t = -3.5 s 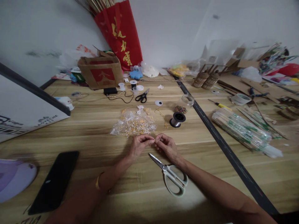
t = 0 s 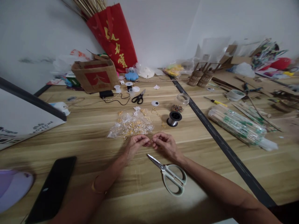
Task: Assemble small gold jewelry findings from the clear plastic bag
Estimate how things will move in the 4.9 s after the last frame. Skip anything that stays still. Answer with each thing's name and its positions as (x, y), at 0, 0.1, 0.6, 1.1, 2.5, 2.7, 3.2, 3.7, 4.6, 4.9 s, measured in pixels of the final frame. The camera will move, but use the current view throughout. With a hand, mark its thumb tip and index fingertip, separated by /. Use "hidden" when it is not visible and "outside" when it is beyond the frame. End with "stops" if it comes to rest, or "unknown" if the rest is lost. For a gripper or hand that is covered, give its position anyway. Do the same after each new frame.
left hand: (150, 140)/(150, 142) (150, 140)/(150, 142) (150, 139)/(149, 142) (151, 140)/(149, 142) (152, 142)/(151, 143) (151, 142)/(151, 143) (152, 142)/(151, 145) (151, 142)/(151, 146) (150, 141)/(149, 143) (145, 135)/(144, 138)
right hand: (153, 139)/(153, 139) (153, 139)/(153, 139) (151, 141)/(153, 141) (151, 141)/(153, 142) (151, 141)/(153, 142) (152, 141)/(153, 141) (151, 142)/(153, 142) (151, 141)/(153, 143) (149, 147)/(151, 143) (148, 151)/(149, 145)

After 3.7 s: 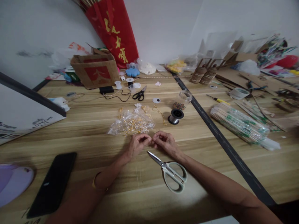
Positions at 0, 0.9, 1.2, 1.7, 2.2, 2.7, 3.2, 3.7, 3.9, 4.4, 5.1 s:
small gold jewelry piece on thin wire: (152, 139) (151, 138) (148, 136) (150, 140) (156, 133) (151, 135) (154, 140) (163, 138) stops
left hand: (152, 139)/(152, 143) (151, 138)/(150, 140) (146, 133)/(145, 135) (140, 127)/(139, 130) (143, 130)/(141, 134) (149, 136)/(148, 140) (152, 138)/(152, 143) (150, 133)/(152, 135) (150, 132)/(152, 134) (152, 131)/(152, 134) (153, 128)/(153, 131)
right hand: (153, 139)/(154, 140) (150, 145)/(152, 140) (149, 148)/(150, 143) (151, 142)/(151, 145) (165, 126)/(158, 134) (155, 144)/(154, 135) (155, 140)/(155, 143) (162, 129)/(161, 131) stops

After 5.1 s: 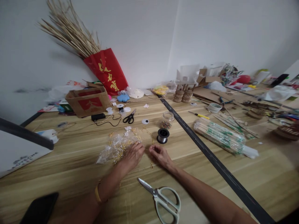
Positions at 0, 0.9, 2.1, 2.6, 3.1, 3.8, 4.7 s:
small gold jewelry piece on thin wire: (151, 161) (151, 163) (134, 163) (135, 163) stops
left hand: (143, 151)/(143, 154) (142, 151)/(143, 153) (133, 164)/(132, 166) (134, 165)/(133, 165) stops
right hand: (149, 151)/(151, 153) (149, 151)/(151, 153) (139, 162)/(137, 165) (138, 163)/(137, 166) (137, 166)/(137, 168) stops

